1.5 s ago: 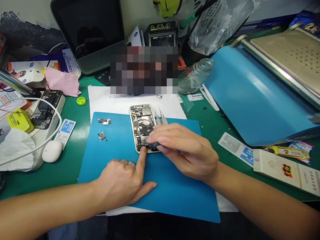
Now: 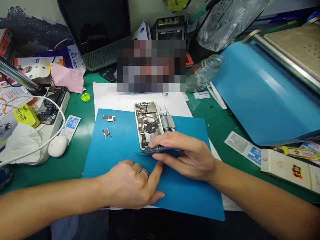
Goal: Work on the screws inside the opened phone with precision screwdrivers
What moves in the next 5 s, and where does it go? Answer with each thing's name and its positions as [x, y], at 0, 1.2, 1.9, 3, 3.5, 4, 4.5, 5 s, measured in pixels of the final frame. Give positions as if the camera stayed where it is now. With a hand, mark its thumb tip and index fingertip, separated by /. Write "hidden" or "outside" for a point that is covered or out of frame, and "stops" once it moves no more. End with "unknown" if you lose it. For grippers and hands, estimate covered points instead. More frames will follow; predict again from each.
dark grey precision screwdriver: [157, 151] [172, 127] [178, 126] [181, 130] [181, 130] [189, 120] [173, 126] [153, 136]
left hand: [164, 193]/[158, 164] [151, 146]/[150, 144] [150, 145]/[149, 146] [153, 147]/[150, 149] [152, 147]/[150, 148] [159, 164]/[158, 160] [159, 181]/[149, 149] [158, 181]/[145, 150]
right hand: [155, 155]/[153, 144] [166, 131]/[177, 107] [173, 129]/[192, 103] [174, 136]/[199, 106] [171, 136]/[200, 107] [184, 126]/[214, 93] [161, 135]/[193, 114] [149, 141]/[164, 129]

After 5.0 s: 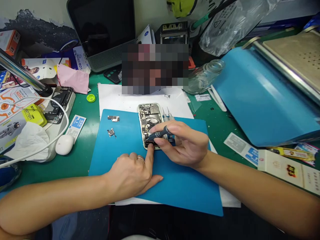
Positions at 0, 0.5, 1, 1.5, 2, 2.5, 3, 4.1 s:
dark grey precision screwdriver: [159, 135] [157, 135] [155, 134] [154, 137] stops
left hand: [161, 179]/[148, 149] [161, 179]/[148, 149] [161, 178]/[149, 148] [160, 178]/[144, 154] [160, 178]/[144, 155] [160, 178]/[147, 150] stops
right hand: [154, 140]/[171, 129] [152, 140]/[165, 128] [151, 140]/[160, 129] [151, 142]/[156, 133] [154, 142]/[155, 136] [157, 141]/[156, 137] stops

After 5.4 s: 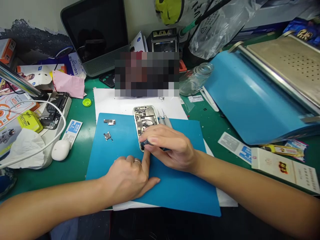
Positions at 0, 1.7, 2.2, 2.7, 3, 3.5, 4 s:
dark grey precision screwdriver: [145, 143] [176, 108] [170, 108] [175, 121] [167, 123] [172, 126] [172, 126]
right hand: [147, 146]/[146, 142] [169, 114]/[183, 95] [165, 113]/[163, 100] [180, 127]/[168, 122] [178, 129]/[164, 129] [179, 129]/[168, 133] [179, 123]/[171, 121]

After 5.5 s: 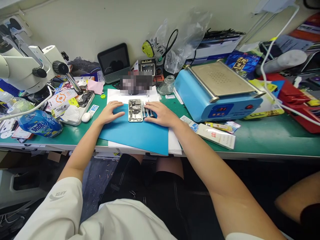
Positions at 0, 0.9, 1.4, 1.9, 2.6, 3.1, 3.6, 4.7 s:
left hand: [125, 113]/[125, 105] [126, 113]/[125, 106] [125, 113]/[126, 105] [126, 113]/[125, 105] [125, 113]/[125, 106] [126, 113]/[126, 107] [125, 113]/[126, 106] [116, 103]/[113, 105]
right hand: [144, 120]/[142, 106] [144, 119]/[141, 107] [144, 120]/[142, 106] [144, 121]/[143, 106] [144, 121]/[143, 106] [144, 119]/[143, 108] [154, 108]/[147, 105] [154, 104]/[161, 112]

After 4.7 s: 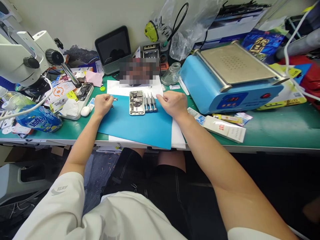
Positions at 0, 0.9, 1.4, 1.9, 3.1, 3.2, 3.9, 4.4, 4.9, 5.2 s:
left hand: [116, 96]/[113, 98] [137, 204]/[149, 161] unknown
right hand: [157, 96]/[164, 104] outside/[152, 164] [136, 231]/[119, 194] [136, 204]/[138, 175] [130, 215]/[126, 189] [130, 214]/[125, 189] [126, 214]/[124, 189] [130, 192]/[126, 171] [130, 207]/[125, 183] [133, 184]/[136, 162]

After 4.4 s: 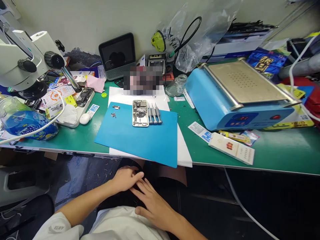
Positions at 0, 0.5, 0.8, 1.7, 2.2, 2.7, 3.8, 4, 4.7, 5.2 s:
left hand: [143, 181]/[140, 175] [148, 198]/[152, 194] [149, 183]/[142, 165] [156, 208]/[153, 175] outside/[168, 207] [179, 192]/[181, 182] [175, 187]/[177, 178] [175, 187]/[177, 178] [174, 186]/[176, 178] [172, 186]/[175, 178]
right hand: [131, 214]/[126, 186] [130, 232]/[124, 200] [133, 201]/[136, 175] [153, 198]/[153, 175] [146, 196]/[144, 192] [128, 194]/[125, 179] [125, 210]/[119, 213] [121, 214]/[113, 214] [117, 222]/[108, 217] [131, 212]/[124, 210]

